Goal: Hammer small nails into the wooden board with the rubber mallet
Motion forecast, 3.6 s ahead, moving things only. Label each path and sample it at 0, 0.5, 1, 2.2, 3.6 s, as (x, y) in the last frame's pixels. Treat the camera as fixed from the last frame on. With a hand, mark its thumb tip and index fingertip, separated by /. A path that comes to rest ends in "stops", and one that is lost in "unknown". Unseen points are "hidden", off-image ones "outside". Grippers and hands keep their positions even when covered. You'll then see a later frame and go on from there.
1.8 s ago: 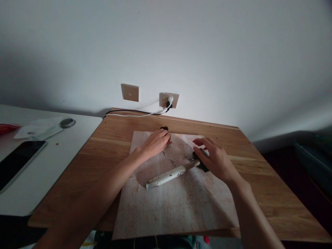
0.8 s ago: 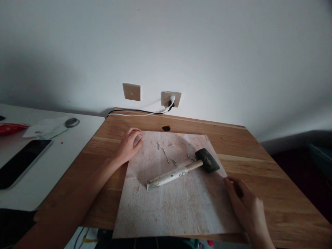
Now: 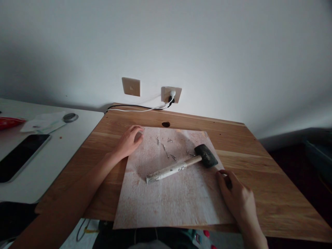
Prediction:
pale square wooden board: (173, 171) (173, 171) (174, 171) (162, 170) (171, 175)
left hand: (141, 135)/(144, 132) (142, 135)/(144, 133) (142, 135)/(144, 133) (124, 164)/(124, 157) (118, 158)/(117, 156)
right hand: (219, 174)/(217, 175) (218, 174)/(217, 174) (218, 174)/(217, 175) (212, 185)/(210, 173) (214, 178)/(213, 172)

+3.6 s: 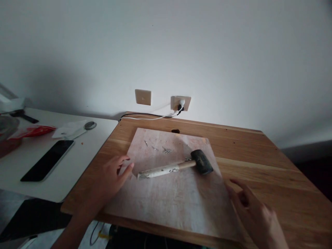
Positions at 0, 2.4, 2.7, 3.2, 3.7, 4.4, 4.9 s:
rubber mallet with pale handle: (184, 165) (245, 198) (244, 197) (244, 198) (240, 196) (246, 197) (241, 199)
left hand: (131, 164)/(130, 162) (203, 179)/(204, 181) (196, 170)/(198, 173) (203, 171)/(201, 172) (204, 171)/(202, 173) (206, 174)/(204, 175) (207, 177)/(210, 180)
right hand: (230, 190)/(228, 183) (247, 223)/(246, 210) (248, 223)/(246, 211) (246, 221)/(240, 210) (249, 223)/(243, 210) (247, 223)/(242, 210) (246, 219)/(242, 213)

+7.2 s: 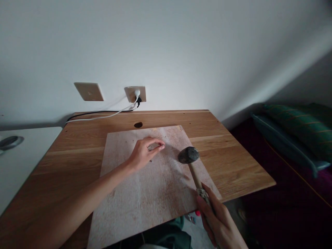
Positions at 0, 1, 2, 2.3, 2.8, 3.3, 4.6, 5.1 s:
rubber mallet with pale handle: (196, 177) (201, 170) (200, 156) (202, 147) (190, 144) (195, 149) (195, 149) (185, 142)
small metal nail: (162, 146) (174, 131) (174, 133) (175, 132) (172, 134) (166, 130) (166, 134) (167, 134)
left hand: (163, 146)/(164, 146) (174, 133)/(175, 134) (170, 135)/(174, 136) (173, 135)/(175, 134) (172, 135)/(177, 125) (164, 133)/(166, 132) (165, 136)/(167, 137) (164, 137)/(169, 126)
right hand: (197, 193)/(194, 184) (210, 183)/(201, 184) (199, 166)/(199, 165) (199, 159)/(198, 160) (191, 155)/(191, 157) (195, 159)/(195, 158) (194, 159)/(194, 158) (184, 155)/(184, 150)

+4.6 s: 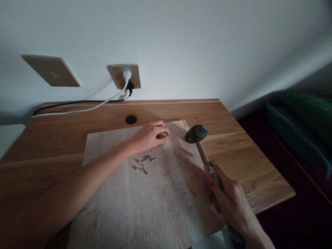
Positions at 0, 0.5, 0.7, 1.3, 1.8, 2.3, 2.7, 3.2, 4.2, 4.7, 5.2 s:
rubber mallet with pale handle: (204, 155) (193, 149) (196, 148) (193, 166) (193, 166) (193, 166) (193, 166) (190, 159) (185, 170) stops
small metal nail: hidden hidden hidden (150, 157) (150, 146) (158, 136) stops
small metal nail: hidden hidden hidden hidden (153, 160) (153, 160) (153, 160) (153, 160) (158, 156) (149, 135) (153, 135)
left hand: (166, 136)/(168, 137) (164, 137)/(171, 123) (165, 137)/(171, 121) (149, 157)/(152, 158) (145, 147)/(150, 151) (156, 136)/(159, 139) (155, 137)/(156, 142) (156, 137)/(163, 130) (149, 160)/(154, 161) (142, 138)/(148, 141) (146, 138)/(153, 140)
right hand: (204, 172)/(201, 164) (193, 170)/(191, 158) (195, 169)/(193, 158) (196, 185)/(193, 173) (197, 185)/(194, 174) (196, 185)/(193, 173) (196, 184)/(193, 174) (192, 181)/(187, 166) (189, 188)/(187, 176) stops

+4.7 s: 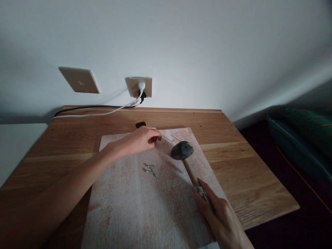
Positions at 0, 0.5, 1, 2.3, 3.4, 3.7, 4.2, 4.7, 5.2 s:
rubber mallet with pale handle: (191, 174) (191, 174) (189, 171) (185, 174) (185, 174) (184, 174) (185, 174) (173, 161) (178, 175)
small metal nail: hidden hidden hidden (152, 166) (149, 141) (149, 142) (150, 143) (148, 143) (153, 141)
left hand: (152, 141)/(158, 145) (155, 142)/(162, 144) (157, 143)/(161, 146) (148, 167)/(149, 170) (148, 142)/(149, 144) (147, 143)/(150, 145) (148, 144)/(149, 146) (147, 145)/(154, 135) (145, 146)/(146, 140)
right hand: (197, 191)/(192, 180) (197, 191)/(192, 180) (195, 189)/(190, 178) (190, 191)/(187, 181) (190, 191)/(185, 181) (190, 190)/(186, 182) (189, 191)/(185, 182) (175, 183)/(169, 170) (183, 195)/(183, 180)

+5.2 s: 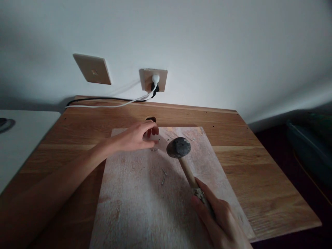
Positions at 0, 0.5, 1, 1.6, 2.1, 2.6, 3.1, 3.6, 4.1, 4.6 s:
rubber mallet with pale handle: (188, 174) (188, 173) (187, 173) (187, 173) (187, 173) (187, 172) (188, 173) (188, 173) (188, 173) (178, 162)
small metal nail: (155, 149) (150, 140) (151, 139) (157, 138) (154, 137) (155, 137) (155, 137) (154, 141) (154, 140) (152, 138)
left hand: (156, 142)/(157, 136) (147, 143)/(150, 148) (147, 141)/(148, 146) (152, 140)/(156, 141) (152, 139)/(155, 140) (153, 140)/(154, 140) (153, 140)/(156, 140) (153, 142)/(153, 145) (151, 142)/(155, 140) (148, 142)/(155, 136)
right hand: (195, 196)/(193, 180) (193, 195)/(189, 181) (193, 194)/(187, 181) (193, 193)/(186, 181) (193, 194)/(186, 181) (193, 193)/(186, 181) (193, 193)/(187, 181) (192, 193)/(186, 181) (191, 194)/(189, 181) (181, 186)/(182, 169)

